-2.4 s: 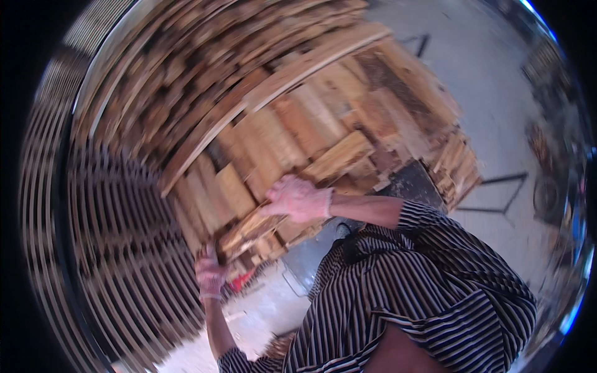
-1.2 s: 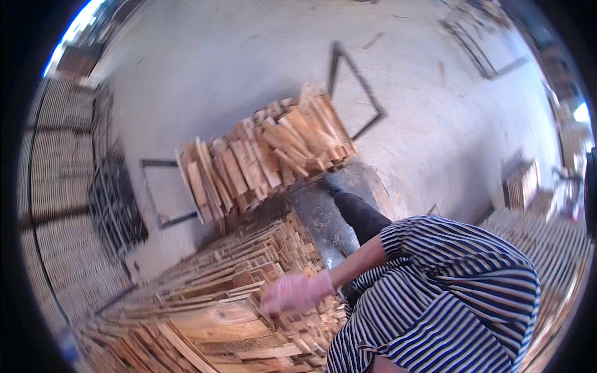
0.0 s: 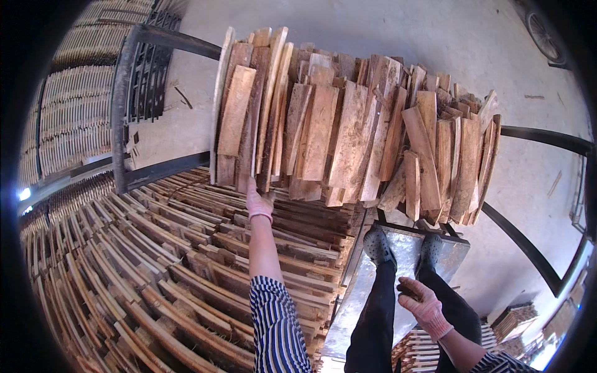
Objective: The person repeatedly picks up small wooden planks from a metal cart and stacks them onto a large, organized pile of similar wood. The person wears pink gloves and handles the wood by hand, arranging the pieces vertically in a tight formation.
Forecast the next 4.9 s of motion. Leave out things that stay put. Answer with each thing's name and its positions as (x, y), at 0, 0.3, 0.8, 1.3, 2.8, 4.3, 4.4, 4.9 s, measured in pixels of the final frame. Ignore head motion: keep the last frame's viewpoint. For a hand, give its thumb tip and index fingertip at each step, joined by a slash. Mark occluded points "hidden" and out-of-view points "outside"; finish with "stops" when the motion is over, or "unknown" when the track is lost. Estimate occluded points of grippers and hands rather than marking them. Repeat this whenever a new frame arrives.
wooden plank with dark brown patch: (272, 117) (261, 129) (311, 123) (339, 119) outside hidden hidden hidden
smooth pale plank with a knot: (271, 98) (271, 98) (271, 98) (273, 96) outside hidden hidden hidden
left hand: (237, 182)/(245, 184) (256, 196)/(260, 196) (266, 175)/(250, 170) (256, 160)/(257, 165) unknown
right hand: (395, 303)/(395, 283) (383, 296)/(383, 273) (340, 153)/(325, 161) (361, 154)/(352, 156) outside/(469, 368) unknown

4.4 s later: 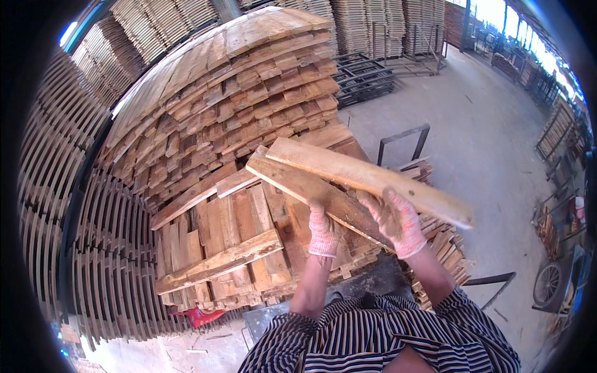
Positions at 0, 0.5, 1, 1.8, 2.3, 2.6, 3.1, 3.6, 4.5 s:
long mottled wooden plank: (219, 262) (219, 262) (219, 262) (219, 262) (219, 262) (252, 255) (249, 247) (202, 262) (278, 241)
wooden plank with dark brown patch: (319, 198) (290, 192) (280, 244) (261, 274) (217, 290) (215, 289) (211, 289) (207, 289) hidden
smooth pale plank with a knot: (371, 178) (339, 193) (307, 229) (327, 247) (332, 247) (347, 240) (335, 232) (321, 241) (335, 228)
left hand: (311, 203)/(327, 182) (314, 204)/(319, 188) (258, 238)/(264, 214) (227, 297)/(225, 289) (207, 287)/(191, 261) (207, 284)/(202, 256) (205, 280)/(198, 251) (205, 275)/(205, 255) (306, 269)/(299, 253)
right hand: (392, 188)/(378, 176) (376, 210)/(350, 215) (315, 253)/(308, 214) (340, 265)/(313, 242) (338, 263)/(311, 245) (333, 262)/(307, 247) (315, 256)/(292, 241) (319, 257)/(297, 240) (349, 265)/(353, 249)

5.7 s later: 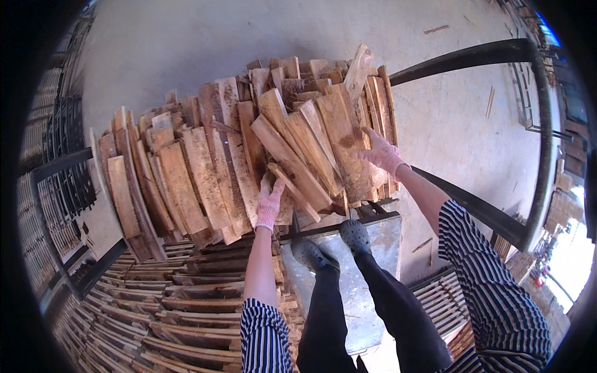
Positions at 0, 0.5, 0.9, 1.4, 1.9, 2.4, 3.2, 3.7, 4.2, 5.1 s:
bundle of short crisscrossed planks: (310, 154) (303, 161) (328, 159) (331, 156) (363, 215) hidden hidden hidden hidden hidden
left hand: (280, 180)/(268, 173) (290, 172)/(279, 168) (301, 182)/(300, 167) (301, 168)/(308, 163) (328, 229)/(328, 220) outside unknown
right hand: (353, 155)/(366, 128) (338, 175)/(361, 149) (363, 166)/(369, 154) (361, 165)/(358, 158) (399, 224)/(389, 207) (525, 352)/(495, 293) unknown

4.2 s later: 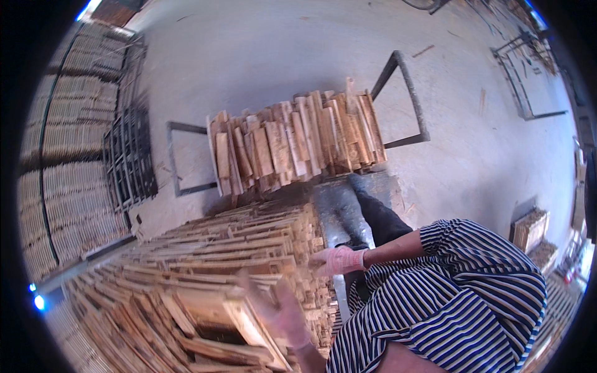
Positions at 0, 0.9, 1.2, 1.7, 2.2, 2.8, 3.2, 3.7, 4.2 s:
bundle of long rough planks: (322, 131) (322, 131) (333, 131) (324, 130) (331, 126) (326, 129) (333, 134) (320, 151) (314, 154)
left hand: (275, 284)/(243, 277) (307, 169)/(318, 181) (321, 162)/(332, 163) (320, 164)/(330, 169) (345, 156)/(353, 168) (319, 143)/(327, 144) (329, 155)/(341, 163) (315, 177)/(327, 183) (319, 182)/(329, 179)
right hand: (315, 277)/(311, 266) (343, 158)/(354, 151) (340, 150)/(357, 146) (325, 157)/(343, 148) (348, 139)/(354, 133) (335, 135)/(335, 137) (348, 147)/(346, 150) (334, 168)/(333, 176) (330, 162)/(328, 160)

